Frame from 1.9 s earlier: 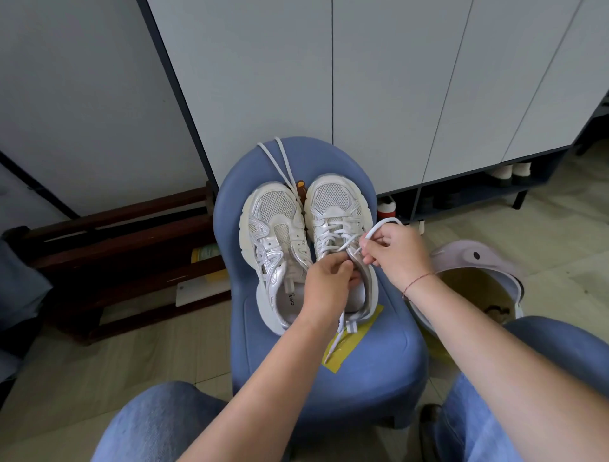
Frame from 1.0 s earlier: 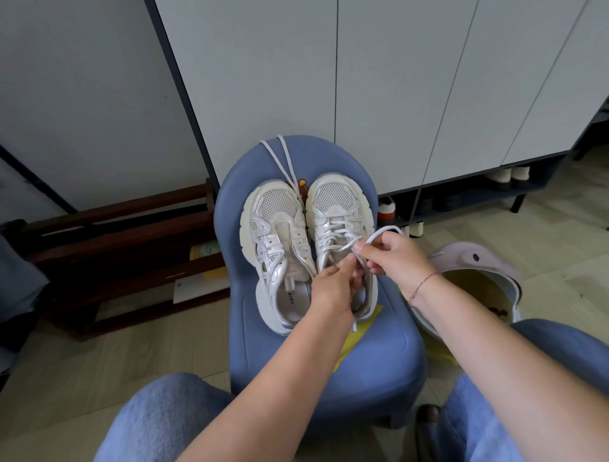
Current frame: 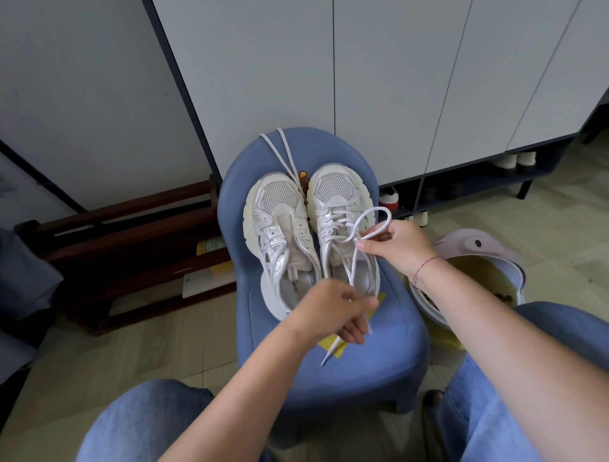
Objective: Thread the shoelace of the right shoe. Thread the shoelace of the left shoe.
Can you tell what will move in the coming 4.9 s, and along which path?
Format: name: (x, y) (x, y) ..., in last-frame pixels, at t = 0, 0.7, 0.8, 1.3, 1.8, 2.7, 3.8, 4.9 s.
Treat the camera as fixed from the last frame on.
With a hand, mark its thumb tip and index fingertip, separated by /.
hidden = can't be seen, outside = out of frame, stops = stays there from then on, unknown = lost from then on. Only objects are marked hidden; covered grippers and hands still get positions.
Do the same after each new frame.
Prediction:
white shoelace: (355, 250) (357, 256) (356, 257) (349, 239) (350, 239) (347, 263) (322, 240) (322, 240)
white shoelace: (286, 157) (286, 157) (286, 157) (286, 157) (286, 157) (286, 157) (283, 153) (311, 184)
left hand: (374, 299)/(368, 314) (393, 348)/(388, 354) (394, 353)/(389, 359) (357, 259)/(351, 252) (355, 256)/(363, 267) (327, 253)/(342, 266) (255, 217)/(272, 227) (323, 213)/(317, 185)
right hand: (354, 244)/(360, 239) (351, 245)/(361, 240) (351, 244)/(360, 239) (351, 244)/(361, 238) (351, 245)/(362, 239) (357, 251)/(362, 255) (286, 156)/(296, 156) (304, 168)/(304, 171)

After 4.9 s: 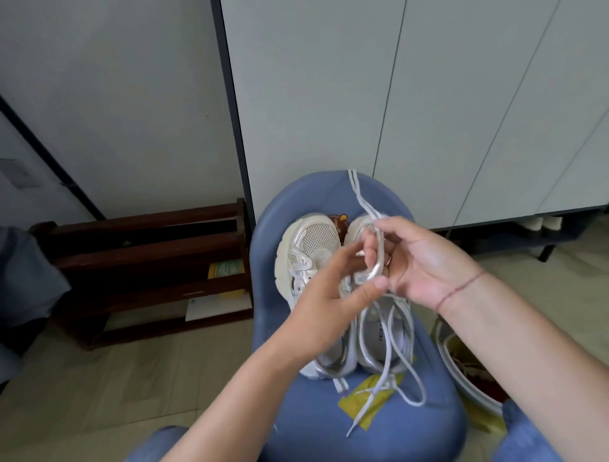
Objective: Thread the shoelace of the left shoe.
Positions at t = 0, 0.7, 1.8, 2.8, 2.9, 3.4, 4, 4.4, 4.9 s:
white shoelace: (378, 243) (350, 342) (375, 267) (415, 342) (415, 341) (411, 342) stops
left hand: (387, 276)/(374, 240) (324, 263)/(337, 288) (312, 262)/(332, 259) (325, 256)/(336, 260) (330, 260)/(339, 265) (329, 259)/(343, 262) (327, 270)/(341, 268) (323, 270)/(336, 269) (337, 267)/(343, 271)
right hand: (367, 223)/(367, 226) (381, 321)/(377, 336) (405, 264)/(398, 271) (352, 244)/(346, 243) (350, 248)/(345, 250) (339, 251)/(341, 252) (329, 265)/(339, 257) (343, 263)/(337, 259) (342, 263)/(338, 255)

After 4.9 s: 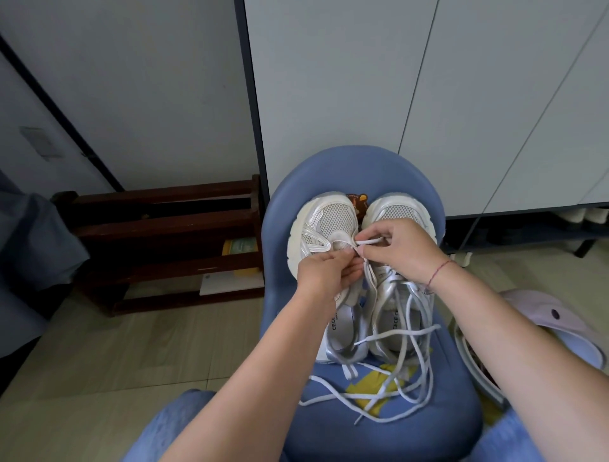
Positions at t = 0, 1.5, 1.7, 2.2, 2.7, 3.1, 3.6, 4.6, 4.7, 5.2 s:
white shoelace: (425, 333) (417, 331) (417, 332) (414, 332) (380, 324) (373, 345) (368, 335) (373, 343) stops
left hand: (353, 251)/(359, 255) (360, 319)/(367, 329) (372, 317)/(374, 328) (369, 291)/(387, 302) (391, 357)/(402, 375) outside (356, 328)/(355, 344) (383, 415)/(382, 431) (383, 433)/(382, 445) (381, 460)/outside

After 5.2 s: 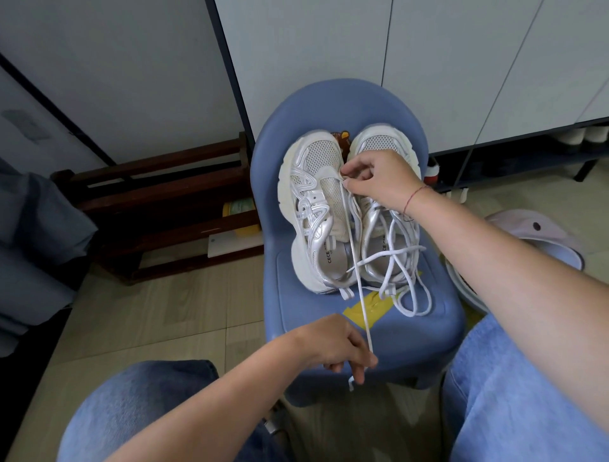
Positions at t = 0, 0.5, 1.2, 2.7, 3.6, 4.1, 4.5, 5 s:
white shoelace: (359, 265) (353, 260) (371, 187) (343, 197) (313, 173) stops
left hand: (373, 358)/(368, 368) (347, 243)/(355, 272) (338, 199)/(349, 219) (304, 195)/(317, 210) (287, 173)/(290, 174) (298, 179)/(299, 182) (302, 178)/(300, 184) (317, 179)/(304, 183)
right hand: (346, 181)/(341, 171) (348, 191)/(346, 180) (426, 135)/(417, 143) (357, 172)/(349, 146) (324, 183)/(317, 187) (322, 190)/(312, 185) (326, 186)/(314, 184) (326, 190)/(308, 184)

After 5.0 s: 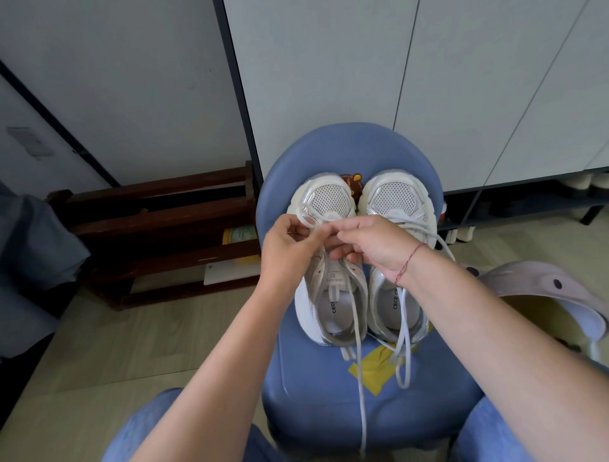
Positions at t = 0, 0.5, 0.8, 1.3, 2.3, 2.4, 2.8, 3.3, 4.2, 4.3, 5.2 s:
white shoelace: (324, 219) (322, 224) (320, 223) (320, 222) (329, 225) (328, 225) (328, 253) (330, 291) (330, 250) (330, 246) (331, 297)
left hand: (328, 225)/(313, 228) (313, 232)/(314, 233) (312, 234)/(314, 234) (311, 235)/(314, 238) (303, 235)/(307, 227) (305, 235)/(307, 227) stops
right hand: (337, 238)/(318, 231) (336, 233)/(324, 232) (314, 238)/(317, 244) (326, 238)/(323, 248) (328, 258)/(318, 252) (323, 251)/(313, 256) (324, 266)/(329, 282) (340, 389)/(350, 416) (324, 272)/(316, 278) (324, 267)/(321, 254) (331, 332)/(331, 351)

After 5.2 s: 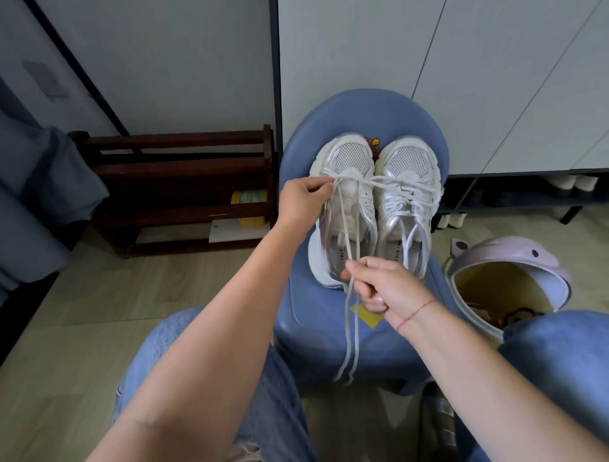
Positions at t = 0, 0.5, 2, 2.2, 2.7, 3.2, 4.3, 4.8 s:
white shoelace: (346, 238) (349, 243) (350, 236) (350, 239) (349, 245) (349, 250) (341, 256) (347, 254)
right hand: (346, 263)/(346, 277) (356, 306)/(350, 322) (368, 269)/(362, 269) (377, 248)/(368, 243) (347, 259)/(344, 269) (366, 280)/(363, 284) (337, 293)/(336, 306) (354, 253)/(350, 267)

